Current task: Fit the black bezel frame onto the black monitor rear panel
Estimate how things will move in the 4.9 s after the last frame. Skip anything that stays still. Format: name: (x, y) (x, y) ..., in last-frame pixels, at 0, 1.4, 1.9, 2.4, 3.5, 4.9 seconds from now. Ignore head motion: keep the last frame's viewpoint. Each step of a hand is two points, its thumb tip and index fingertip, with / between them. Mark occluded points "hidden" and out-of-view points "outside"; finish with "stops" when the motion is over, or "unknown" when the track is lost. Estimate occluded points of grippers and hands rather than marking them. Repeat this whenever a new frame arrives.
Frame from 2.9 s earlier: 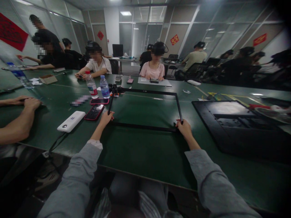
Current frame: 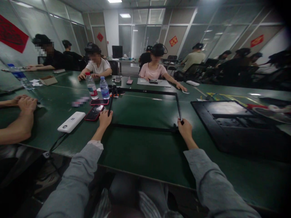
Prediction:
black bezel frame: (145, 110) (143, 114) (138, 92) (151, 87) (145, 113) (144, 114)
black monitor rear panel: (238, 127) hidden hidden (150, 115) (145, 113) (145, 114)
left hand: (112, 112)/(112, 112) (123, 123)/(120, 121) (119, 113)/(117, 113) (118, 114)/(115, 113) (116, 114)/(114, 109) (113, 113)/(111, 112)

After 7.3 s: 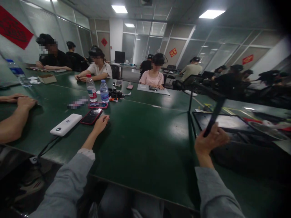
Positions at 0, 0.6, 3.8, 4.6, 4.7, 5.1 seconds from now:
black bezel frame: hidden (151, 112) (151, 94) (150, 112) (150, 112) (152, 118)
black monitor rear panel: (239, 139) (239, 139) (178, 118) (152, 118) stops
left hand: (108, 117)/(109, 116) (111, 116)/(110, 112) (117, 118)/(113, 119) (123, 127)/(118, 123) (124, 127)/(119, 124) (126, 130)/(124, 126)

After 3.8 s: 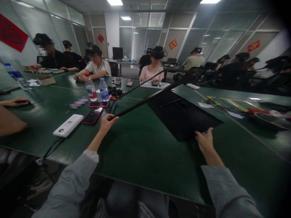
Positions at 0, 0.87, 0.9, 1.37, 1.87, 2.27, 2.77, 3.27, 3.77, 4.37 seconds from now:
black bezel frame: (152, 91) (152, 109) (152, 109) (154, 115) (152, 116) (143, 116) stops
black monitor rear panel: (181, 114) (154, 116) (154, 116) (154, 116) (154, 116) (154, 116) (143, 117) stops
left hand: (118, 117)/(114, 118) (125, 126)/(120, 122) (126, 126)/(121, 122) (128, 129)/(126, 125) (128, 125)/(124, 127) (114, 117)/(112, 116) (108, 116)/(107, 113) stops
right hand: (194, 130)/(210, 125) (198, 121)/(192, 120) (195, 122)/(191, 119) (191, 130)/(193, 123) (188, 130)/(189, 125) (178, 126)/(178, 122) stops

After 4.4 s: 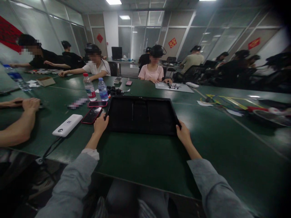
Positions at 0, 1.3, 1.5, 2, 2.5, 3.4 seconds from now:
left hand: (108, 116)/(105, 113) (125, 118)/(123, 109) (125, 120)/(126, 113) stops
right hand: (177, 125)/(177, 120) (155, 124)/(161, 113) (155, 124)/(158, 114) (156, 124)/(155, 118) (157, 124)/(157, 116) (156, 124)/(155, 119)

